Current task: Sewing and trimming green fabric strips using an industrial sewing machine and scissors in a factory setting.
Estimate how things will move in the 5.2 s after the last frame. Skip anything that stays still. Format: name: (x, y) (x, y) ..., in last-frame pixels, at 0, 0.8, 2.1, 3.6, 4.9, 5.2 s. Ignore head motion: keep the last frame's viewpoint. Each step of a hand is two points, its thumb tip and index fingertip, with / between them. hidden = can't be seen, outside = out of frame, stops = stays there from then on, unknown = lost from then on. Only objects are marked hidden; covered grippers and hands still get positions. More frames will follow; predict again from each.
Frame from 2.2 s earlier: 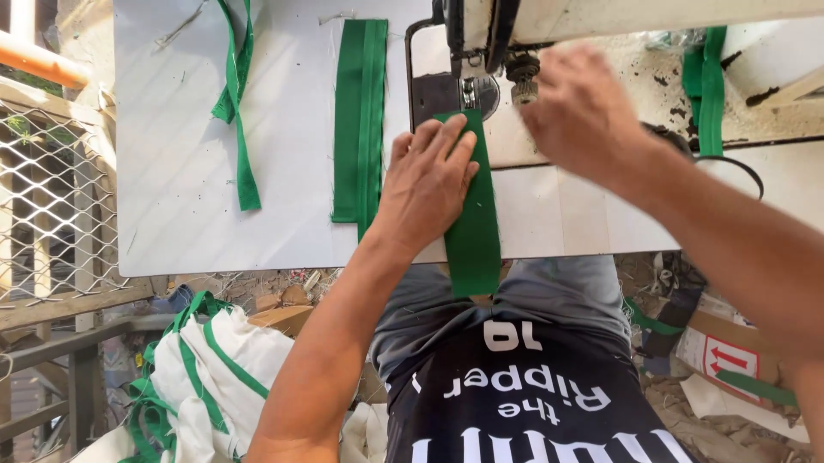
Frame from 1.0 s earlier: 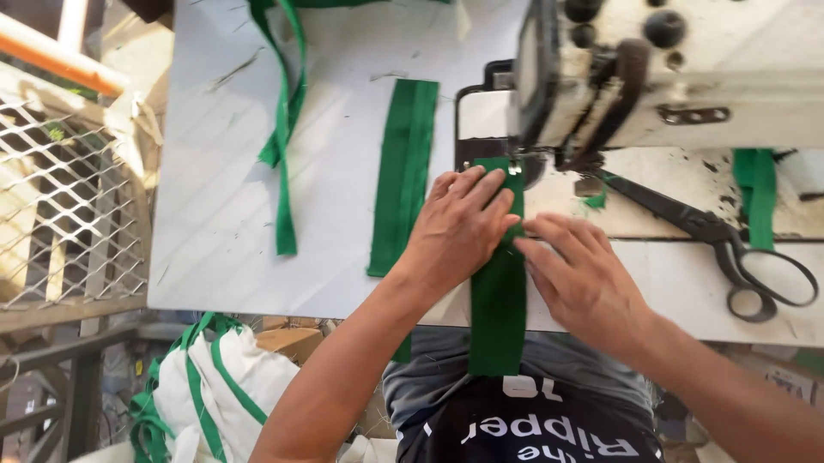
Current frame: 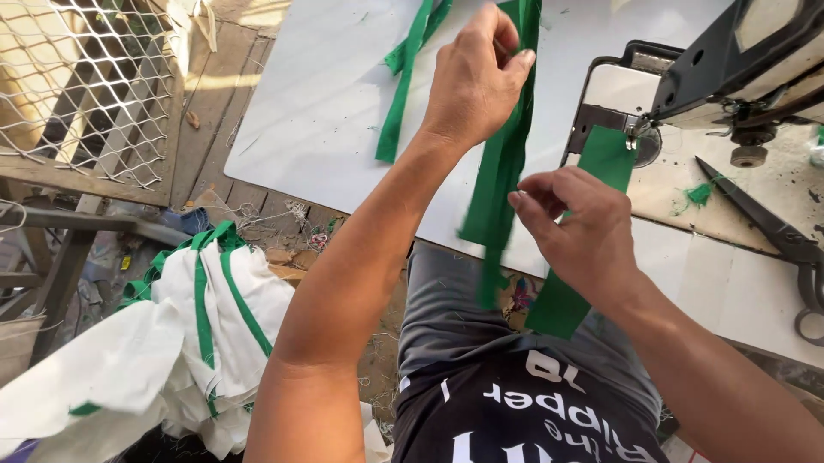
plain green fabric strip: (586, 225) (586, 225) (613, 236) (583, 128) (580, 156) (577, 165)
green fabric strip with attached zipper: (503, 141) (448, 92) (485, 121) stops
left hand: (523, 53)/(506, 52) (451, 180)/(431, 137) (604, 192)/(594, 180) (575, 228)/(573, 227) (566, 254)/(558, 257) (563, 258)/(550, 261)
right hand: (515, 196)/(523, 199) (516, 136)/(522, 120) (620, 202)/(624, 187) (601, 224)/(602, 223) (589, 260)/(589, 255) (589, 264)/(595, 262)

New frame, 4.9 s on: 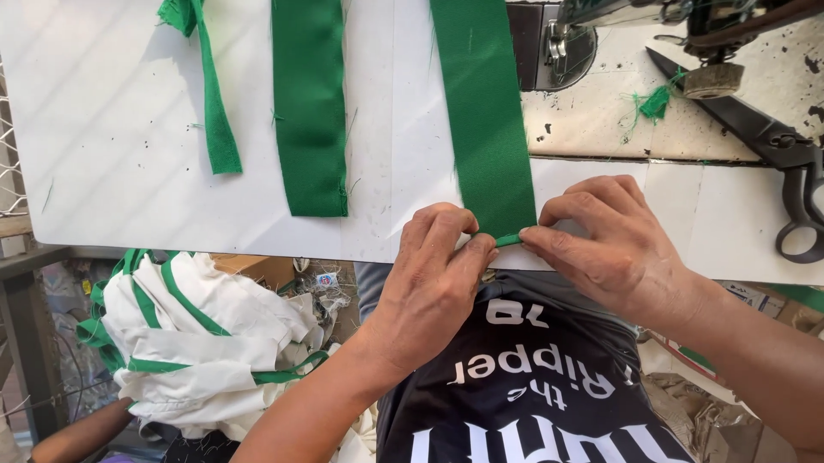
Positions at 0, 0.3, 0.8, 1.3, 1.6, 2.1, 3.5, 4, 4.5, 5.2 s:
plain green fabric strip: (482, 103) (483, 111) (484, 127) (484, 132) (487, 136) (498, 158) (523, 198) (522, 204) (512, 216) (511, 201)
left hand: (491, 243)/(482, 248) (491, 244)/(477, 247) (488, 233)/(471, 244) (482, 236)/(489, 227) (472, 237)/(475, 247) (497, 274)/(490, 287) (525, 100)/(523, 100) (560, 192)/(564, 125) (558, 168)/(533, 90) (549, 139)/(538, 77)
right hand: (525, 237)/(523, 233) (526, 239)/(535, 231) (523, 228)/(543, 238) (535, 225)/(532, 231) (529, 226)/(523, 231) (519, 269)/(524, 274) (530, 98)/(547, 93) unknown

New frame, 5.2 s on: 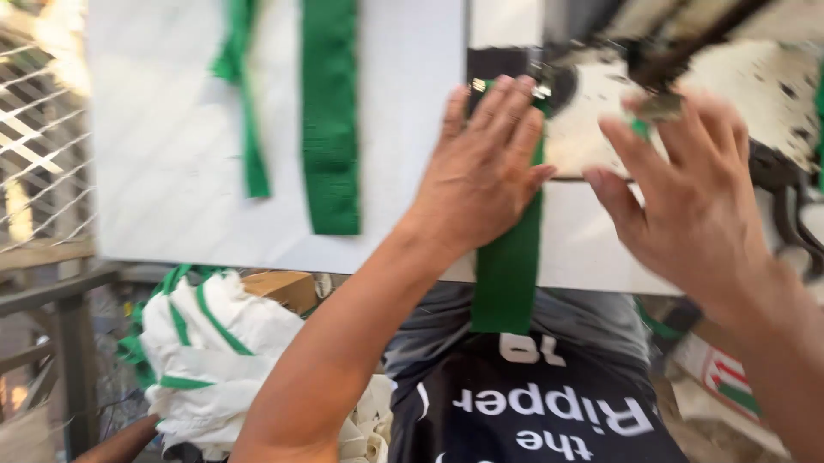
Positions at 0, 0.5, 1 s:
plain green fabric strip: (514, 219) (504, 188) (508, 222)
left hand: (546, 164)/(535, 112) (508, 111)/(513, 131) (443, 21)/outside
right hand: (584, 169)/(602, 126) (398, 324)/(398, 290) (363, 302)/(341, 259)

